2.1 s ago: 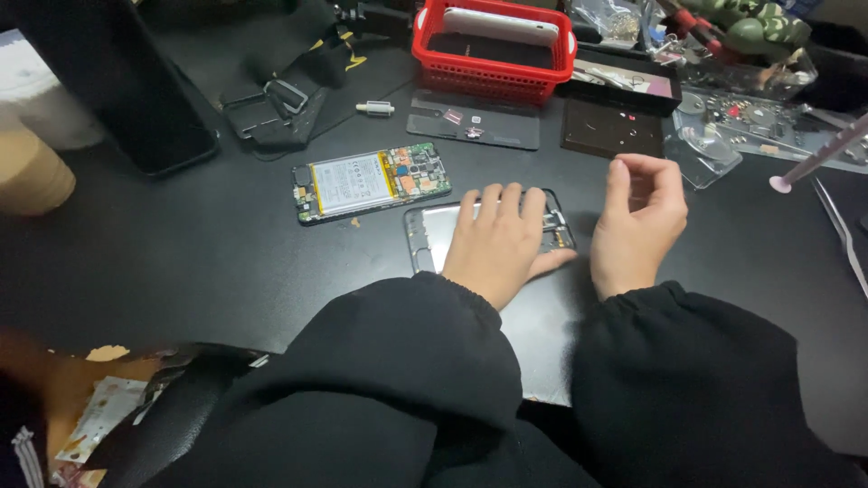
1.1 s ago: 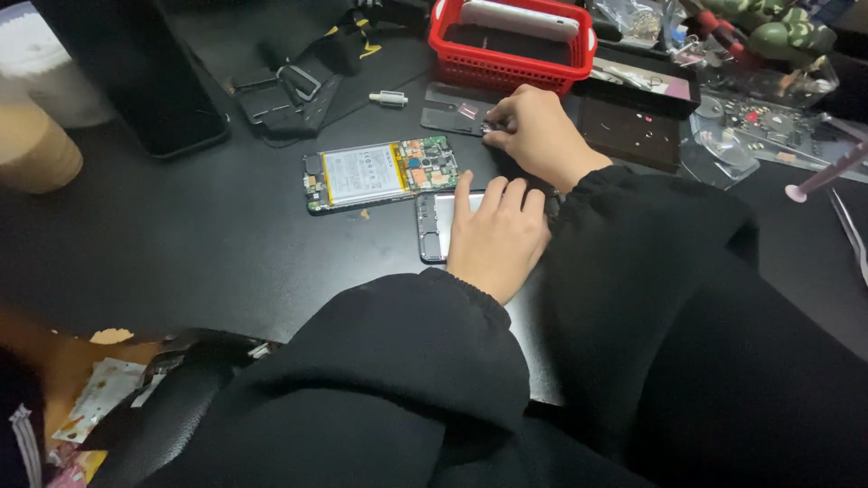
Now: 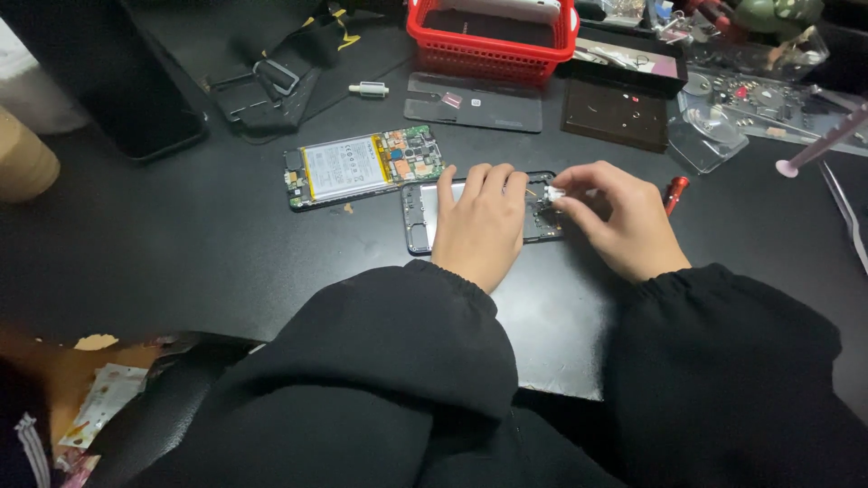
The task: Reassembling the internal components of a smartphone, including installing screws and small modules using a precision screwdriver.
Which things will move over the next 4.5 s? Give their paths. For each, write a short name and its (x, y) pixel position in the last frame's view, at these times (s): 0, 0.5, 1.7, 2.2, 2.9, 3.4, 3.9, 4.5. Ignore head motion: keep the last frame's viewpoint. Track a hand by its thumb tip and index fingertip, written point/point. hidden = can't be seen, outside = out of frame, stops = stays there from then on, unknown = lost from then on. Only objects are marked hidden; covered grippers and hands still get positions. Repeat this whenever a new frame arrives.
small silver metal bracket: (553, 195) (552, 212) (545, 212) (541, 214) (552, 207) stops
red precision screwdriver: (673, 198) (673, 198) (673, 198) (673, 198) (673, 198) (673, 198) (675, 219) (708, 195)
left hand: (511, 210)/(520, 185) (510, 212)/(522, 188) (511, 209)/(521, 186) (512, 214)/(519, 187) (538, 227)/(546, 199) (543, 224)/(536, 223) (540, 221)/(535, 216) (548, 226)/(543, 227)
right hand: (558, 201)/(558, 181) (553, 221)/(557, 206) (550, 221)/(545, 206) (547, 228)/(540, 206) (552, 220)/(543, 203) (630, 167)/(630, 171) (684, 200)/(700, 179) (725, 176)/(746, 167)

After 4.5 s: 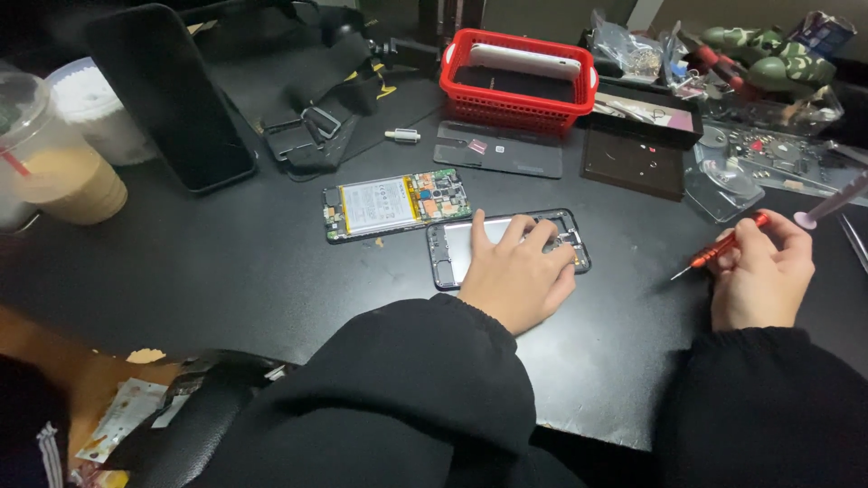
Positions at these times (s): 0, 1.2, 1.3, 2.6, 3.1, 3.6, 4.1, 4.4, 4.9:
red precision screwdriver: (722, 245) (717, 249) (716, 249) (682, 162) (677, 160) (676, 192) (641, 223) stops
right hand: (743, 225)/(764, 217) (740, 225)/(759, 217) (739, 224)/(761, 217) (716, 154)/(740, 153) (711, 152)/(736, 150) (719, 176)/(741, 189) (671, 200)/(702, 207) (667, 204)/(694, 209) (665, 204)/(695, 209)

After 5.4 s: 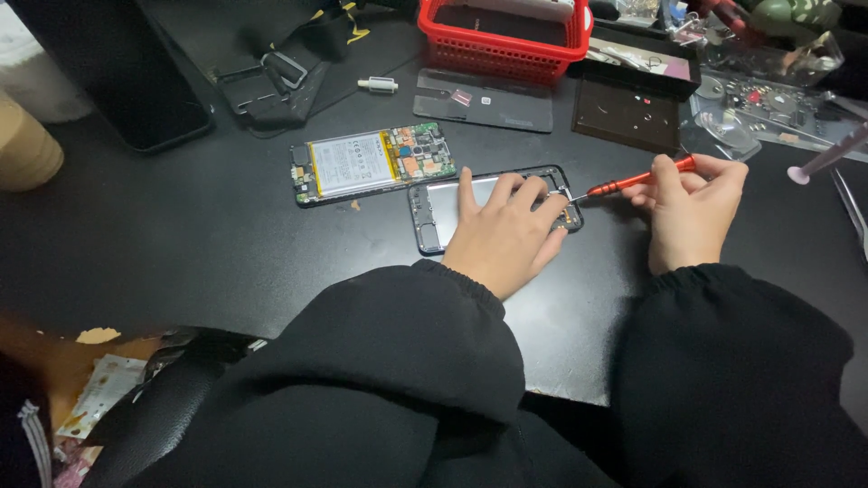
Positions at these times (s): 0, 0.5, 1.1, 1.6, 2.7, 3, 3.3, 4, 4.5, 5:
red precision screwdriver: (635, 180) (636, 180) (638, 177) (640, 176) (610, 152) stops
right hand: (662, 159)/(692, 164) (665, 160)/(694, 165) (669, 154)/(700, 160) (672, 150)/(704, 155) (592, 153)/(644, 116) (620, 146)/(652, 120) (611, 149)/(648, 115) (603, 147)/(642, 115) (612, 151)/(647, 117) (624, 138)/(649, 114)

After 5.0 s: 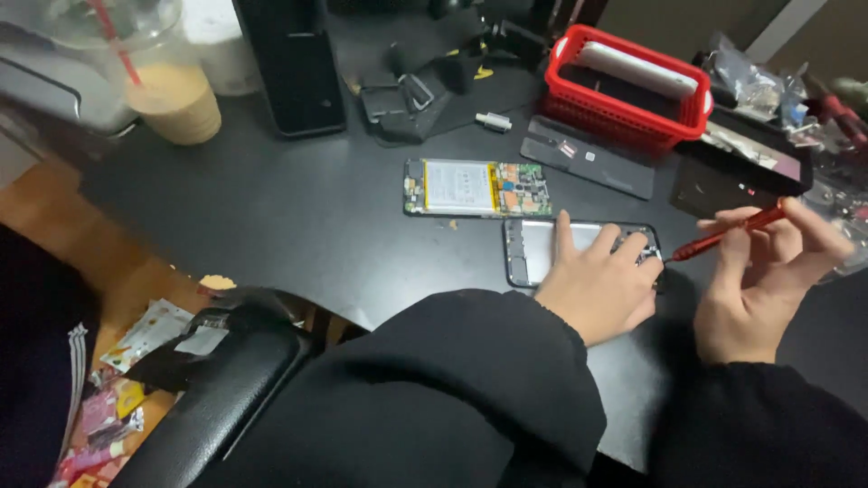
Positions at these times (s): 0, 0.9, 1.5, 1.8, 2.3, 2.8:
right hand: (743, 226)/(781, 211) (725, 238)/(763, 217) (691, 224)/(764, 214) (744, 227)/(786, 206) (724, 225)/(766, 203) (711, 225)/(758, 195)

